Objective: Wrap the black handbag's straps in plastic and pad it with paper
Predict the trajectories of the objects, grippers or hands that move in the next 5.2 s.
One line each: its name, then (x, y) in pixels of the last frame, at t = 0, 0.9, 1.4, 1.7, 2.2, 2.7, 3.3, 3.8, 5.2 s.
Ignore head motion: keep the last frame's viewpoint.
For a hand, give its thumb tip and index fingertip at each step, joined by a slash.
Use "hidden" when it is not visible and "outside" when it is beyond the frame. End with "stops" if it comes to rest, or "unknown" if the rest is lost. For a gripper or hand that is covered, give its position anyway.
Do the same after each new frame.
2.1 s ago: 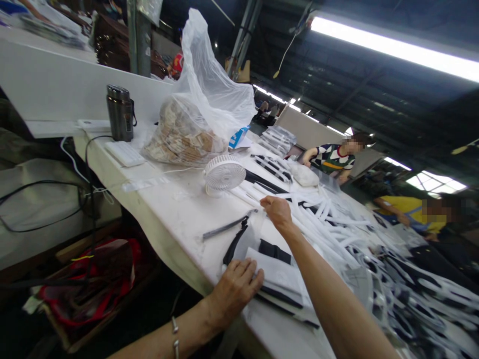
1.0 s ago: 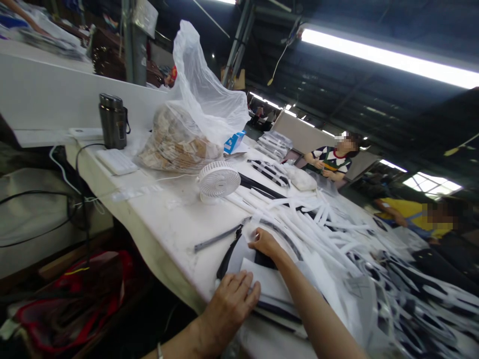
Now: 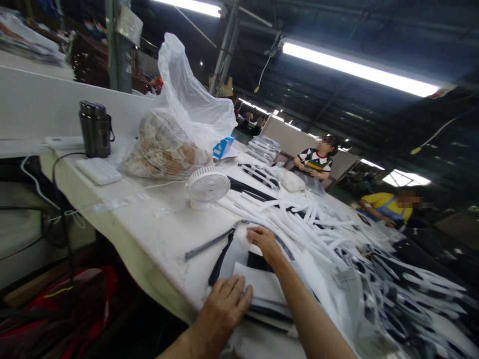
black handbag with white padding: (260, 283) (271, 283) (274, 294) (274, 300) (272, 296) (273, 299) (274, 298) (274, 291) (263, 285)
long clear plastic strip: (241, 237) (237, 310) (229, 326) (229, 334) (230, 336) (230, 338) outside outside (251, 215)
left hand: (243, 301)/(251, 289) (240, 304)/(247, 298) (229, 301)/(246, 283) (233, 307)/(242, 290) (233, 308)/(242, 295) (234, 306)/(241, 301) (233, 307)/(241, 303) (234, 304)/(243, 297) (235, 302)/(244, 291)
right hand: (246, 230)/(246, 232) (251, 292)/(242, 286) (243, 293)/(238, 294) (242, 317)/(235, 300) (242, 307)/(237, 303) (247, 332)/(237, 325) (237, 348)/(223, 342) (253, 318)/(240, 301) (260, 198)/(262, 200)

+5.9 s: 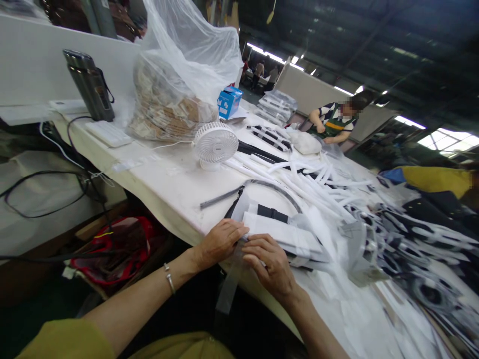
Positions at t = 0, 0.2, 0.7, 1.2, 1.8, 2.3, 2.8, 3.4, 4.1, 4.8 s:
long clear plastic strip: (239, 251) (241, 253) (241, 253) (238, 262) (230, 299) (257, 267) (251, 217) (250, 215) (254, 218) (254, 218)
left hand: (239, 239)/(249, 232) (239, 239)/(250, 233) (244, 243)/(250, 233) (244, 242)/(249, 241) (244, 243)/(250, 240) (242, 243)/(250, 241) (244, 229)/(247, 235) (257, 242)/(256, 228) (249, 254)/(254, 230) (247, 248)/(251, 232)
right hand: (245, 256)/(242, 256) (245, 244)/(250, 251) (248, 238)/(247, 242) (246, 270)/(240, 267) (241, 279)/(226, 278) (259, 253)/(244, 248) (252, 217)/(252, 222) (251, 210)/(253, 214) (301, 239)/(299, 248) (410, 271)/(398, 278)

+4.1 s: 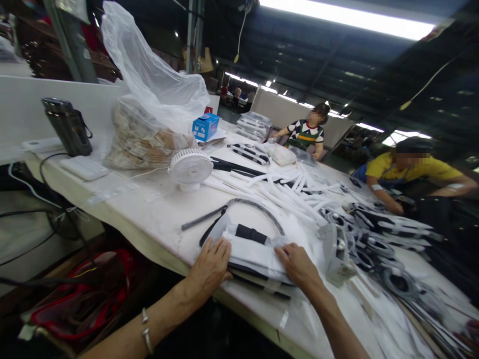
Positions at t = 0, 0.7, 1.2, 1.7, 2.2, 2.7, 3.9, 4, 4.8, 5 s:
piece of clear tape: hidden hidden (346, 261) (347, 284) (248, 237) (230, 238) hidden hidden hidden hidden
left hand: (230, 272)/(233, 246) (227, 266)/(231, 249) (230, 270)/(230, 248) (234, 270)/(232, 248) (233, 279)/(233, 252) (234, 280)/(234, 253) (232, 271)/(232, 249) (231, 267)/(232, 246) (241, 261)/(257, 250) (241, 260)/(256, 248)
right hand: (277, 249)/(278, 258) (372, 265)/(366, 273) (354, 250)/(352, 253) (348, 282)/(355, 297) (254, 238)/(256, 242) (232, 240)/(235, 231) (269, 223)/(269, 223) (300, 242)/(300, 244) (335, 303)/(320, 282) (334, 303)/(324, 283)

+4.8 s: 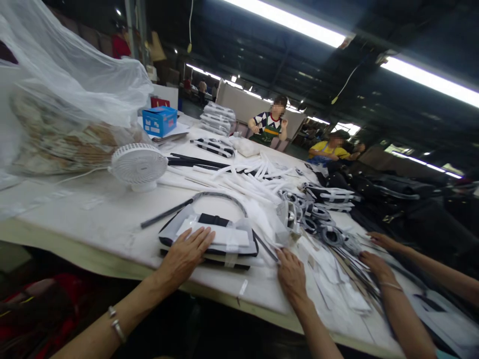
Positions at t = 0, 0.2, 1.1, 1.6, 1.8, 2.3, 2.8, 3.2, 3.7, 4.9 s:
left hand: (199, 250)/(214, 236) (201, 248)/(214, 235) (212, 274)/(219, 242) (201, 226)/(200, 215) (200, 229)/(200, 216) (187, 218)/(189, 209) (173, 228)/(177, 218) (209, 256)/(219, 248) (222, 249)/(225, 251) (220, 262)/(229, 260)
right hand: (285, 264)/(275, 251) (285, 265)/(279, 251) (223, 255)/(227, 235) (230, 230)/(233, 221) (226, 238)/(231, 224) (246, 228)/(247, 220) (250, 243)/(250, 232) (249, 260)/(248, 246) (252, 254)/(250, 255) (246, 234)/(249, 235)

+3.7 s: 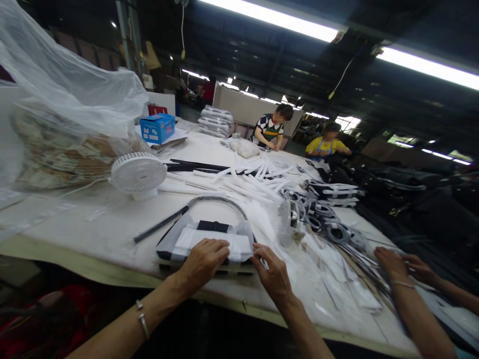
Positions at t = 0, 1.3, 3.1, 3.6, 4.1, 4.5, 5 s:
black handbag with white padding: (208, 243) (209, 243) (208, 242) (209, 244) (215, 250) (211, 253) (212, 254)
long clear plastic strip: (183, 241) (183, 241) (183, 241) (183, 241) (186, 246) (189, 263) (189, 258)
coiled plastic-wrapped strap: hidden hidden hidden hidden (302, 199) (207, 216) (197, 214)
left hand: (224, 253)/(227, 255) (223, 266)/(232, 264) (201, 262)/(217, 247) (214, 276)/(218, 244) (188, 211)/(193, 203) (176, 226)/(183, 215) (190, 211)/(192, 206)
right hand: (255, 257)/(253, 257) (249, 236)/(251, 237) unknown

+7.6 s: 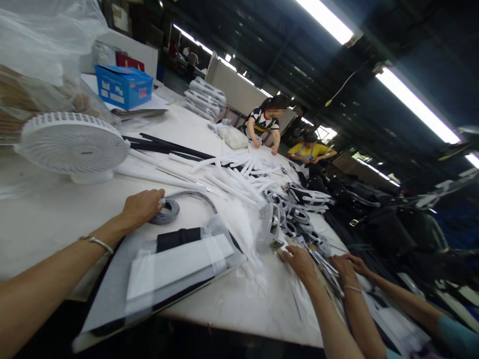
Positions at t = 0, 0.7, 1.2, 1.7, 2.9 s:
black handbag with white padding: (172, 269) (172, 267) (182, 266) (176, 265) (174, 270)
piece of clear tape: hidden (298, 248) (278, 226) (159, 213) (160, 206)
right hand: (286, 251)/(284, 250) (303, 236)/(302, 237) (287, 222)/(289, 221) (165, 213)/(167, 214) (160, 211)/(161, 217)

